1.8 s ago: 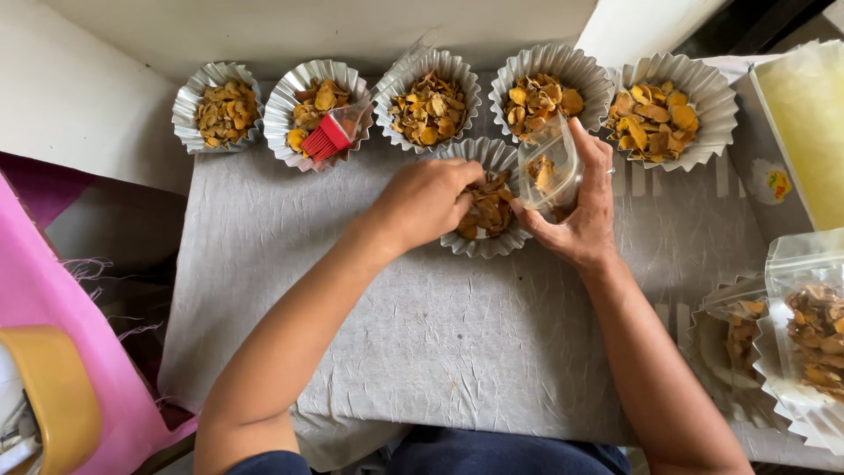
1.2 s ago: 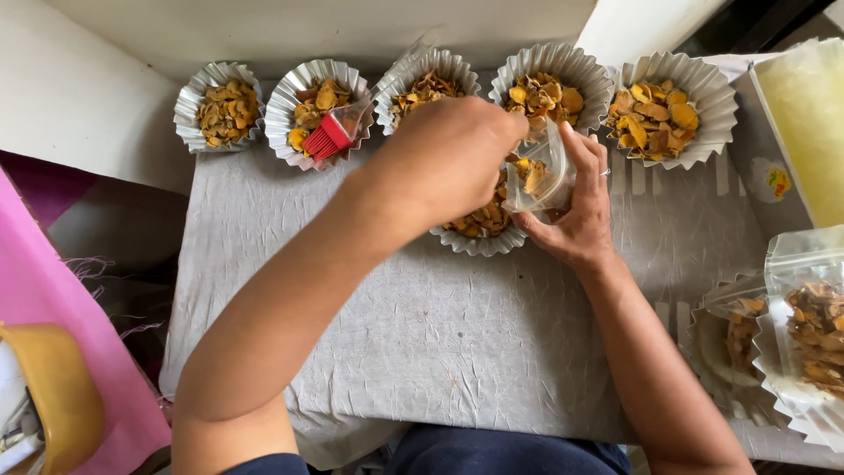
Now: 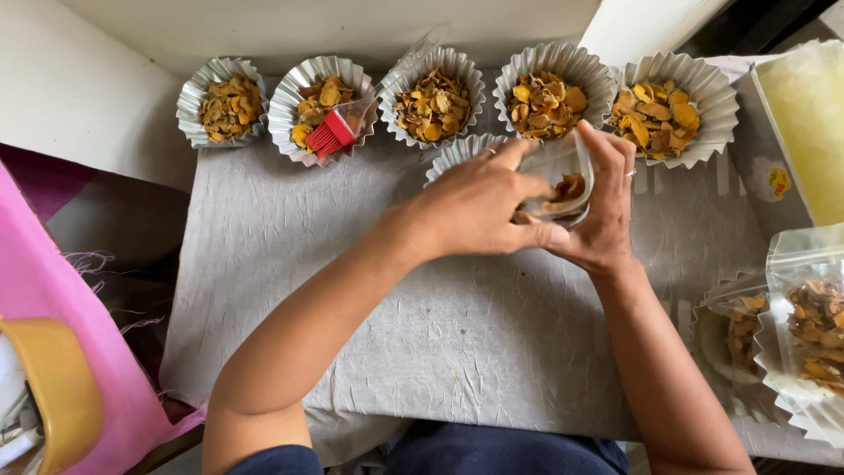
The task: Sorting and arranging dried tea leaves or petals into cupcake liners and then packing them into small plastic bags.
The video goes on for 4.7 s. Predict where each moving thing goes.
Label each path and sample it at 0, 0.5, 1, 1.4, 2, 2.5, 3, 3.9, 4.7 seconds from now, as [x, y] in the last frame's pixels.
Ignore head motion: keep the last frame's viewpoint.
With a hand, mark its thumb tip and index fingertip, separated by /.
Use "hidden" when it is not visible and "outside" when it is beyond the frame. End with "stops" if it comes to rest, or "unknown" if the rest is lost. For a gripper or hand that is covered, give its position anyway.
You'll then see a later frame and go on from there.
clear plastic zip bag: [557, 182] [577, 189] [558, 195] [555, 192] [557, 185] [555, 183] [596, 170] [575, 185] [566, 184]
bunch of dried orange-brown slices: [567, 190] [588, 194] [566, 202] [561, 200] [561, 183] [549, 178] [596, 172] [575, 188] [564, 178]
left hand: [568, 243]/[546, 201] [479, 223]/[497, 184] [473, 212]/[483, 200] [473, 189]/[483, 190] [545, 158]/[552, 132] [544, 178]/[552, 164] [494, 190]/[509, 183] [486, 213]/[492, 201] [533, 167]/[555, 154]
right hand: [512, 230]/[587, 128] [540, 221]/[588, 129] [529, 232]/[564, 144] [527, 230]/[563, 142] [515, 214]/[580, 123] [511, 212]/[572, 126] [549, 199]/[637, 115] [534, 221]/[606, 129] [526, 215]/[596, 127]

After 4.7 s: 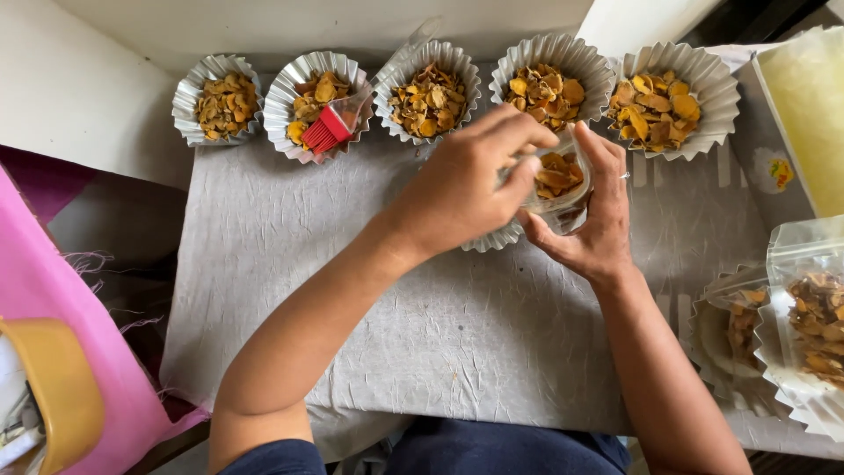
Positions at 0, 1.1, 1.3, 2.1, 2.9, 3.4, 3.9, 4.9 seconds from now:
left hand: [524, 163]/[547, 150] [487, 206]/[504, 199] [470, 205]/[480, 202] [476, 204]/[482, 202] [546, 167]/[572, 150] [445, 227]/[469, 194] [444, 212]/[481, 180] [469, 218]/[487, 206]
right hand: [520, 212]/[589, 121] [525, 213]/[596, 123] [527, 212]/[598, 123] [519, 221]/[582, 127] [513, 221]/[572, 132] [523, 216]/[571, 132] [521, 216]/[570, 135] [520, 217]/[565, 136]

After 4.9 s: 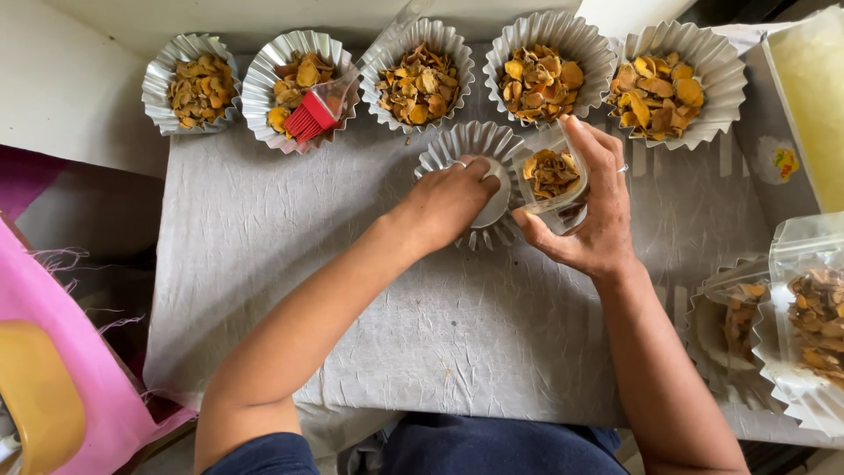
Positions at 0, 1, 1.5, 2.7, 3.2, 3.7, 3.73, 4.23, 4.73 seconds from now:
clear plastic zip bag: [550, 175] [551, 178] [553, 176] [543, 198] [531, 259] [534, 258] [531, 257] [508, 254] [510, 270]
bunch of dried orange-brown slices: [550, 173] [551, 176] [553, 174] [544, 198] [532, 279] [534, 279] [531, 280] [503, 272] [507, 292]
left hand: [465, 209]/[484, 197] [519, 153]/[538, 148] [464, 204]/[474, 175] [551, 256]/[534, 182] [516, 289]/[523, 242] [499, 265]/[495, 258] [501, 261]/[498, 255] [519, 232]/[516, 220] [508, 240]/[500, 256]
right hand: [520, 211]/[569, 126] [519, 216]/[572, 128] [520, 212]/[573, 127] [508, 245]/[583, 145] [563, 206]/[558, 204] [585, 197]/[576, 192] [590, 199]/[581, 195] [520, 211]/[521, 206] [541, 222]/[538, 227]

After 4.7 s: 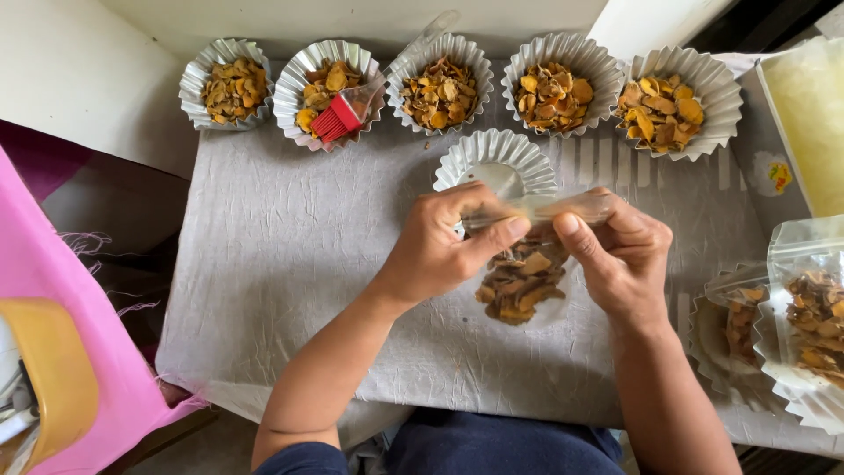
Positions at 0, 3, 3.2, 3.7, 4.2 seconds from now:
clear plastic zip bag: [525, 261] [776, 298] stops
wide fluted metal tin: [494, 183] [533, 199] [532, 202] [532, 202] [598, 223]
small fluted metal tin of dried slices: [225, 88] [225, 88] [225, 88] [213, 120] [381, 232]
left hand: [527, 227]/[518, 244] [484, 252]/[486, 202] [361, 183]/[368, 141] [209, 167]/[213, 163] [400, 278]/[398, 274]
right hand: [555, 217]/[552, 222] [667, 372]/[684, 323] [597, 346]/[604, 325] [542, 295]/[547, 256] [593, 298]/[619, 258]

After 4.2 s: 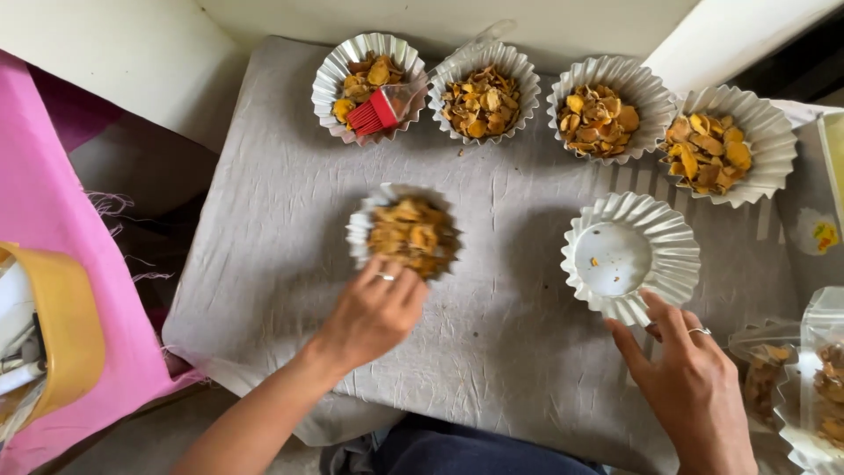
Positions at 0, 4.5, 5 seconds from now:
small fluted metal tin of dried slices: [405, 235] [516, 213] [516, 213]
red silicone brush with clear handle: [401, 96] [367, 220] [366, 227]
left hand: [418, 284]/[417, 279] [383, 229]/[371, 221] [390, 237]/[373, 225]

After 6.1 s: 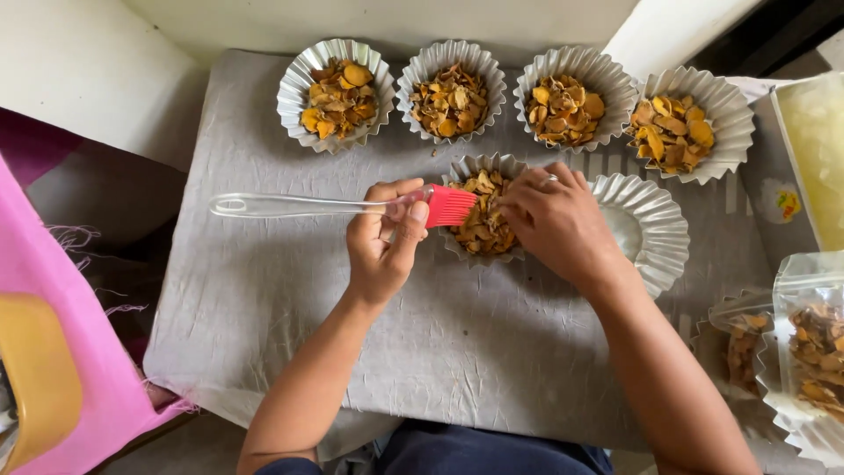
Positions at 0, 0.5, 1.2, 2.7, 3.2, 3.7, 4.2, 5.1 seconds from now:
red silicone brush with clear handle: [369, 207] [458, 243] [391, 216] [398, 211] [388, 213] [413, 235] [439, 254] [405, 234]
dried orange slice: hidden [537, 199] hidden hidden [591, 230] hidden hidden hidden
dried orange slice: hidden hidden hidden [598, 206] [617, 254] hidden hidden hidden
dried orange slice: hidden hidden hidden hidden hidden [524, 204] [548, 209] hidden
left hand: [421, 209]/[419, 186] [504, 214]/[508, 183] [438, 197]/[432, 171] [452, 202]/[448, 180] [441, 192]/[435, 172] [468, 224]/[465, 198] [483, 230]/[484, 210] [453, 218]/[443, 194]
right hand: [501, 210]/[509, 204] [543, 201]/[536, 186] [587, 222]/[593, 189] [617, 218]/[609, 198] [509, 218]/[513, 217] [533, 212]/[529, 211] [570, 224]/[571, 223] [523, 200]/[521, 191]

